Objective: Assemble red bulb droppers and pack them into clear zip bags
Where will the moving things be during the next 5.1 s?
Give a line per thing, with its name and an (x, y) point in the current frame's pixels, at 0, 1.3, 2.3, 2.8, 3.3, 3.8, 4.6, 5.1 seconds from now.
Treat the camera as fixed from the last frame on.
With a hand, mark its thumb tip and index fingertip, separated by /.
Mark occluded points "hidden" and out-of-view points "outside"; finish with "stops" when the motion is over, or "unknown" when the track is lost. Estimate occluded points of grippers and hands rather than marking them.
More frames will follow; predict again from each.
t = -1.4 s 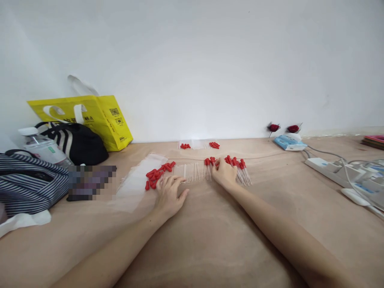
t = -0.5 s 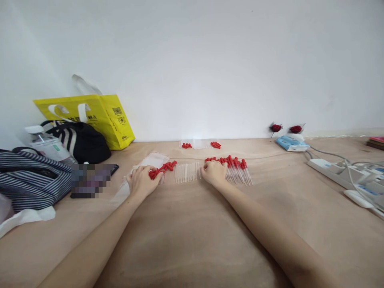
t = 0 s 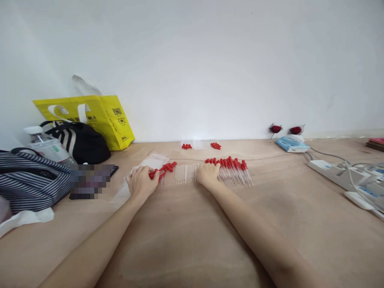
red rubber bulb: (151, 174) (197, 195) (195, 193) (195, 201) stops
clear dropper tube: hidden (214, 192) (206, 195) (206, 201) stops
left hand: (157, 171)/(153, 174) (196, 196)/(200, 195) (195, 194)/(199, 195) (198, 200)/(199, 204) (199, 204)/(201, 208) (200, 204)/(201, 208) (201, 203)/(195, 206) (200, 201)/(201, 203)
right hand: (201, 170)/(202, 171) (220, 192)/(217, 192) (214, 199)/(210, 201) (216, 202)/(208, 202) (217, 202)/(210, 203) (211, 201)/(208, 206) (212, 202)/(212, 206) (211, 201)/(214, 205)

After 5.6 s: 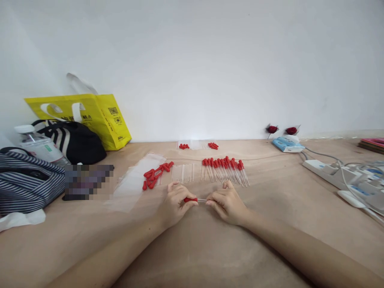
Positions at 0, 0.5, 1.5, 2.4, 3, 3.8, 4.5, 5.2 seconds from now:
red rubber bulb: (191, 200) (193, 203) (224, 160) hidden hidden hidden hidden hidden
red rubber bulb: hidden hidden hidden (153, 176) (164, 175) (192, 195) (192, 197) (194, 200)
left hand: (197, 201)/(194, 202) (197, 204)/(199, 204) (175, 183)/(172, 168) (157, 175)/(156, 173) (166, 177)/(167, 176) (193, 197)/(196, 196) (195, 197)/(196, 199) (195, 200)/(197, 203)
right hand: (208, 201)/(208, 204) (209, 202)/(209, 205) (220, 168)/(221, 166) (199, 170)/(201, 173) unknown

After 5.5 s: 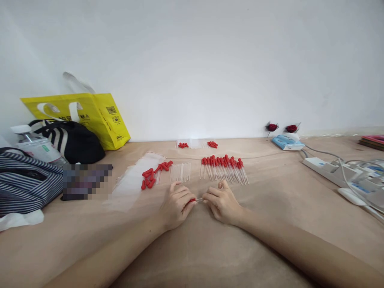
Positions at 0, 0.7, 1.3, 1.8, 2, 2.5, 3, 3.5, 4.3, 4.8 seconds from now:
red rubber bulb: (193, 201) (190, 201) (192, 204) (189, 201) (194, 169) (194, 161) stops
clear dropper tube: (200, 200) (203, 198) (203, 201) (202, 196) (205, 177) hidden hidden hidden (198, 174) (198, 174)
red rubber bulb: hidden hidden hidden hidden hidden hidden hidden (182, 189) (192, 195) (192, 192)
left hand: (195, 201)/(196, 204) (195, 202)/(198, 200) (195, 203)/(199, 203) (193, 199)/(195, 196) (179, 187)/(177, 176) (157, 182)/(150, 180) (153, 180)/(151, 178) (181, 192)/(182, 191) (193, 196)/(196, 196) (193, 194)/(195, 196)
right hand: (207, 200)/(203, 202) (209, 199)/(204, 198) (209, 200)/(206, 203) (210, 196)/(205, 194) (209, 181)/(207, 180) (198, 170)/(199, 167) (195, 170)/(197, 170) (191, 170)/(193, 171) (212, 197)/(208, 197) (209, 201)/(202, 200)

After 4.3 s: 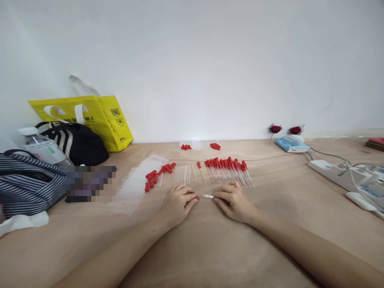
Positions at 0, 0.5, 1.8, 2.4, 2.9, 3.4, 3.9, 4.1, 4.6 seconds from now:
red rubber bulb: (196, 198) (196, 195) (195, 205) (196, 206) (204, 168) hidden hidden hidden hidden
clear dropper tube: (209, 197) (205, 197) (206, 204) (205, 205) (211, 176) hidden hidden hidden hidden
left hand: (197, 199)/(200, 199) (197, 196)/(199, 199) (199, 205)/(199, 207) (199, 207)/(194, 211) (175, 187)/(172, 176) (156, 179)/(152, 175) (154, 187)/(147, 182) (152, 188)/(147, 183) (152, 192)/(149, 185)
right hand: (216, 199)/(212, 199) (213, 203)/(207, 203) (209, 205)/(208, 204) (210, 205)/(208, 205) (212, 178)/(210, 173) (205, 171)/(205, 170) (196, 173)/(198, 174) (196, 172)/(198, 174) (222, 193)/(223, 195)

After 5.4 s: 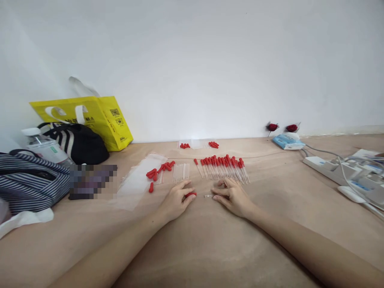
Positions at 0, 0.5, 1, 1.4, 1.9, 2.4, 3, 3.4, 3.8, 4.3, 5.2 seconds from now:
red rubber bulb: (191, 194) (195, 194) (195, 192) (197, 200) (198, 201) (194, 193) (201, 161) hidden hidden hidden hidden
red rubber bulb: (151, 188) (151, 188) (151, 188) (151, 188) (151, 188) (151, 188) (156, 184) (158, 182) (174, 171) (182, 173) (186, 183)
left hand: (194, 195)/(196, 189) (197, 196)/(199, 196) (196, 193)/(200, 196) (199, 202)/(201, 204) (200, 202)/(203, 202) (194, 198)/(196, 188) (157, 185)/(153, 185) (157, 186)/(160, 184) (173, 171)/(175, 165) (184, 173)/(185, 167) (187, 186)/(190, 180)
right hand: (216, 197)/(211, 193) (213, 194)/(213, 196) (211, 197)/(209, 201) (213, 201)/(208, 203) (209, 201)/(206, 201) (212, 193)/(213, 196) (202, 166)/(204, 166) (199, 168)/(200, 167) (185, 171)/(192, 175) (196, 172)/(200, 175) (219, 192)/(218, 194)

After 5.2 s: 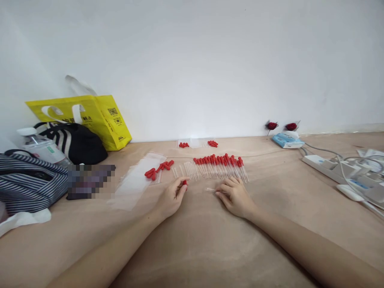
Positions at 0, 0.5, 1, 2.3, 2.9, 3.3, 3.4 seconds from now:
red rubber bulb: (184, 183) (189, 193) (192, 194) (196, 195) (195, 200) (196, 194) (194, 193)
clear dropper tube: (212, 190) (209, 192) (208, 193) (204, 196) (204, 199) (204, 195) (203, 194)
left hand: (185, 186)/(189, 180) (192, 194)/(195, 190) (193, 196)/(193, 195) (197, 196)/(199, 200) (198, 201)/(199, 204) (197, 196)/(200, 199) (196, 193)/(199, 195)
right hand: (217, 192)/(216, 193) (215, 194)/(212, 194) (214, 194)/(212, 195) (215, 197)/(205, 197) (211, 199)/(206, 201) (208, 197)/(204, 196) (210, 197)/(205, 195)

